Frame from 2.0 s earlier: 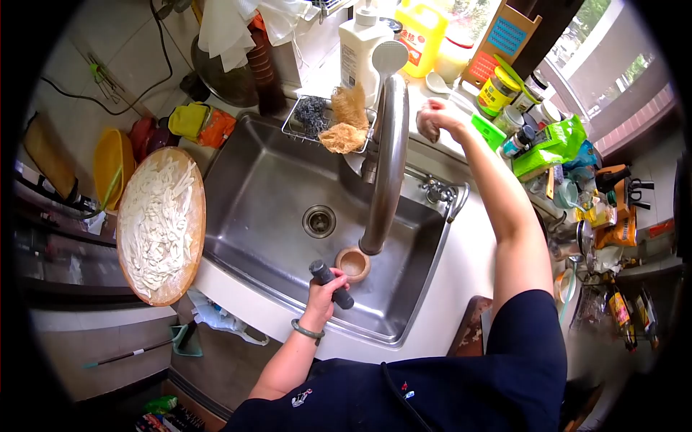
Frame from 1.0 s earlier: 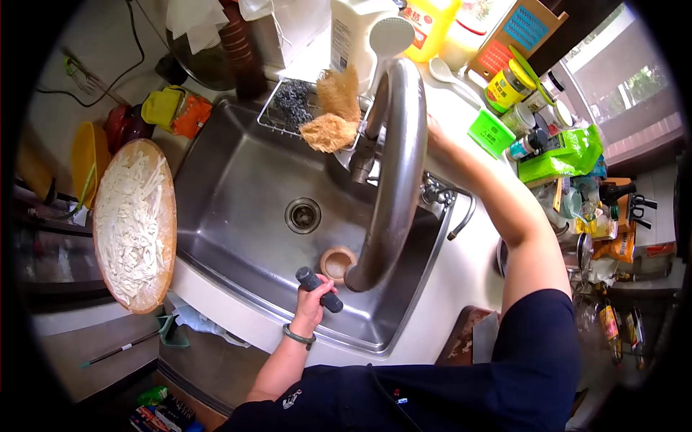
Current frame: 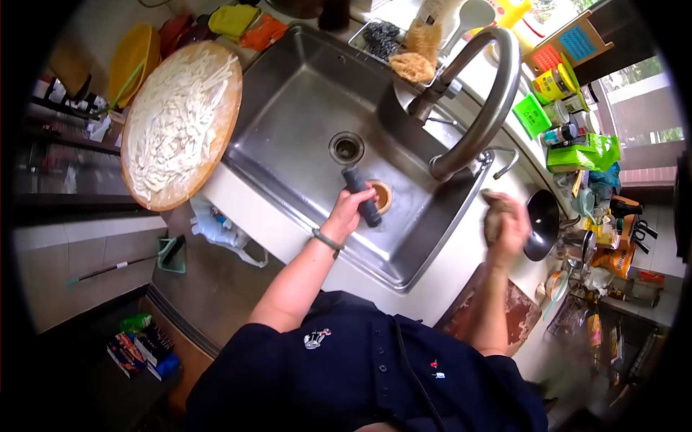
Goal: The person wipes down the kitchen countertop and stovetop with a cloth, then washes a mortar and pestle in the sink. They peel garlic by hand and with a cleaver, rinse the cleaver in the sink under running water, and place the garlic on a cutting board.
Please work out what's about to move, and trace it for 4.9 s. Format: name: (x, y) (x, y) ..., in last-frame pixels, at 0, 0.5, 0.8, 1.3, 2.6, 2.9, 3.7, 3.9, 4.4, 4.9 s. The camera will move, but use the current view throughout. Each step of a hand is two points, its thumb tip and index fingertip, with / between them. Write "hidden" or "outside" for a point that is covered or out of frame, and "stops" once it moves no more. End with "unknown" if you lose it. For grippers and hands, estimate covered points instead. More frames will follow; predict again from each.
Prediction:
brown dishcloth: (493, 220) (429, 134) (383, 207) (381, 198) (368, 191) (371, 190) (394, 196) (400, 197) (403, 188) (416, 163)
dark gray pestle: (361, 197) (376, 193) (378, 188) (358, 190) (348, 196) (353, 202) (368, 195) (371, 197) (371, 187) (383, 192)
left hand: (371, 191)/(370, 186) (380, 180)/(384, 187) (386, 180)/(394, 179) (363, 178)/(357, 182) (354, 187)/(350, 192) (358, 191)/(356, 196) (379, 191)/(380, 187) (378, 187)/(379, 186) (383, 180)/(383, 181) (386, 183)/(390, 188)
right hand: (507, 206)/(501, 189) (436, 129)/(435, 124) (385, 190)/(385, 180) (389, 191)/(398, 184) (368, 197)/(367, 194) (368, 195)/(372, 186) (377, 191)/(376, 182) (399, 187)/(402, 178) (421, 168)/(410, 180) (422, 130)/(418, 141)

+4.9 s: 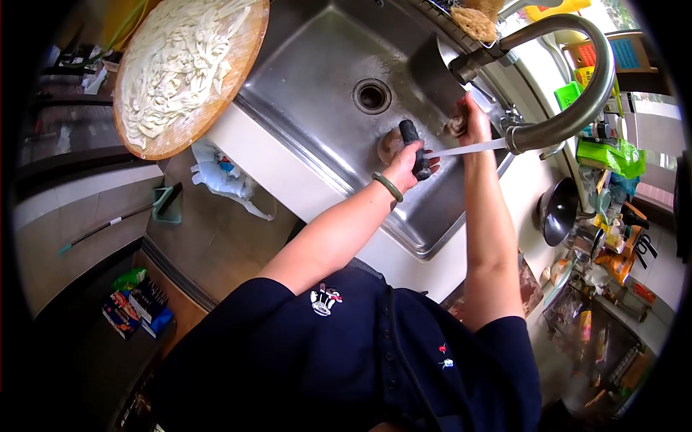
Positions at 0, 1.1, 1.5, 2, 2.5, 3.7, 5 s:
brown dishcloth: (456, 124) (465, 69) (468, 37) outside stops
dark gray pestle: (415, 149) (357, 134) (359, 137) (356, 136) (355, 138) (350, 136) (356, 142)
left hand: (420, 140)/(423, 146) (369, 131)/(359, 128) (371, 136)/(361, 132) (369, 135)/(358, 132) (368, 135)/(358, 132) (364, 132)/(354, 133) (367, 138)/(362, 138)
right hand: (468, 91)/(463, 101) (450, 115)/(446, 120) (460, 48)/(478, 23) (432, 101)/(434, 91) (394, 162)/(396, 155) (386, 150)/(391, 144) (386, 155)/(386, 149)

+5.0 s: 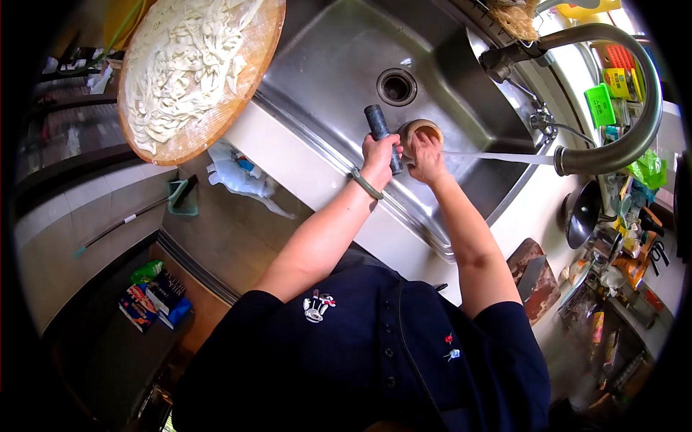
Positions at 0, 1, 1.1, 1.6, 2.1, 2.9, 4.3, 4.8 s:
wooden mortar: (422, 138) (423, 143) (423, 143) (426, 143) (437, 141) (428, 151) (428, 147) (470, 140)
dark gray pestle: (384, 139) (383, 140) (383, 140) (372, 133) (368, 128) (398, 125) (482, 204) (479, 225)
left hand: (396, 135)/(390, 135) (396, 135)/(392, 136) (396, 135)/(392, 135) (385, 129)/(371, 128) (379, 124)/(361, 121) (388, 116)/(407, 126) (415, 148)/(416, 145) (453, 133)/(478, 152)
right hand: (414, 151)/(413, 145) (500, 90)/(497, 90) (450, 127)/(455, 124) (428, 144)/(428, 141) (465, 150)/(451, 141) (418, 169)/(420, 162) (500, 206)/(504, 204) (511, 229)/(514, 224)

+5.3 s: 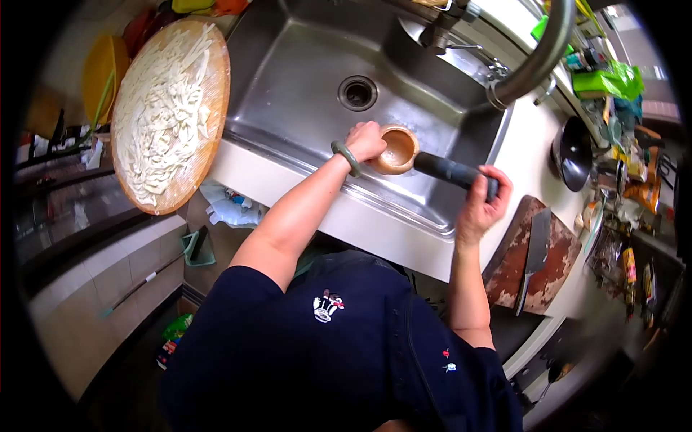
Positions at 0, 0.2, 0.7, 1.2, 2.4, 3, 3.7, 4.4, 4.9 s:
wooden mortar: (394, 150) (410, 151) (492, 171) (530, 170) (537, 162) stops
dark gray pestle: (455, 176) (447, 171) (511, 201) (557, 187) (566, 181) stops
steel cleaver: (537, 244) (537, 244) (537, 244) (537, 244) (537, 244) (539, 240) (299, 280) (239, 256) (238, 248)
garlic bulb: (578, 221) (578, 221) (578, 221) (582, 219) (542, 266) (468, 209) (296, 237) (251, 232) (240, 225)
left hand: (377, 142)/(376, 140) (394, 143)/(392, 142) (492, 171)/(489, 167) (536, 174)/(529, 171) (546, 273)/(548, 264) (482, 220)/(487, 214) (281, 257)/(300, 250) (231, 243)/(246, 242) (224, 237)/(234, 236)
right hand: (480, 176)/(488, 171) (454, 170)/(469, 167) (534, 253)/(562, 242) (585, 229)/(589, 228) (544, 285)/(555, 291) (526, 272)/(543, 264) (355, 296)/(338, 293) (271, 278)/(257, 269) (267, 270)/(257, 261)

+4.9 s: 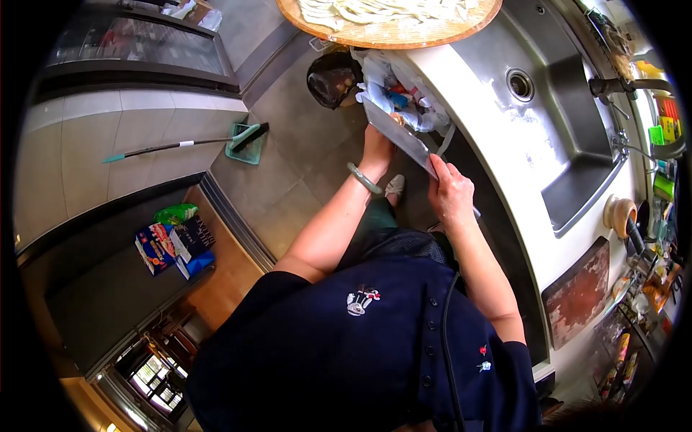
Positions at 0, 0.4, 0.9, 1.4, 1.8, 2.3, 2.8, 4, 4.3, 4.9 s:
steel cleaver: (398, 136) (445, 145) (433, 140) (372, 121) (364, 128) (368, 133) (371, 135) (381, 114) (376, 130) (384, 123)
garlic bulb: (397, 119) (394, 109) (414, 124) (397, 121) (389, 123) (386, 122) (387, 122) (392, 114) (390, 120) (391, 113)
left hand: (391, 115)/(398, 123) (384, 101)/(397, 115) (405, 116)/(411, 120) (400, 123)/(396, 123) (388, 119)/(388, 121) (378, 117)/(389, 121) (380, 119)/(388, 119) (382, 108)/(392, 115) (384, 118)/(392, 121) (383, 106)/(388, 113)
right hand: (434, 174)/(432, 158) (459, 174)/(460, 161) (454, 178)/(457, 166) (416, 165)/(415, 148) (409, 164)/(407, 148) (415, 166)/(410, 148) (416, 170)/(412, 148) (410, 148)/(412, 138) (419, 160)/(415, 140) (425, 157)/(422, 142)

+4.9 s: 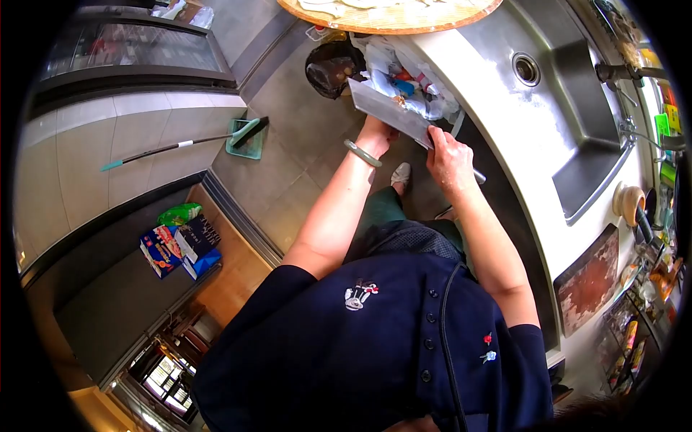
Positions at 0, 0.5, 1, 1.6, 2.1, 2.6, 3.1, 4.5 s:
steel cleaver: (391, 112) (399, 108) (432, 107) (476, 121) (602, 256) (604, 322) (609, 320) (584, 322)
garlic bulb: (399, 102) (399, 103) (398, 104) (405, 105) (529, 172) (600, 291) (602, 289) (454, 125)
left hand: (390, 95)/(395, 101) (396, 94)/(401, 103) (396, 96)/(406, 105) (398, 95)/(418, 102) (529, 177)/(535, 159) (594, 299)/(605, 288) (598, 296)/(607, 285) (441, 109)/(442, 110)
right hand: (436, 147)/(433, 131) (439, 143)/(438, 133) (442, 136)/(448, 141) (477, 162)/(479, 158) (556, 267)/(568, 256) (577, 318)/(589, 319) (585, 312)/(592, 312) (450, 133)/(458, 114)

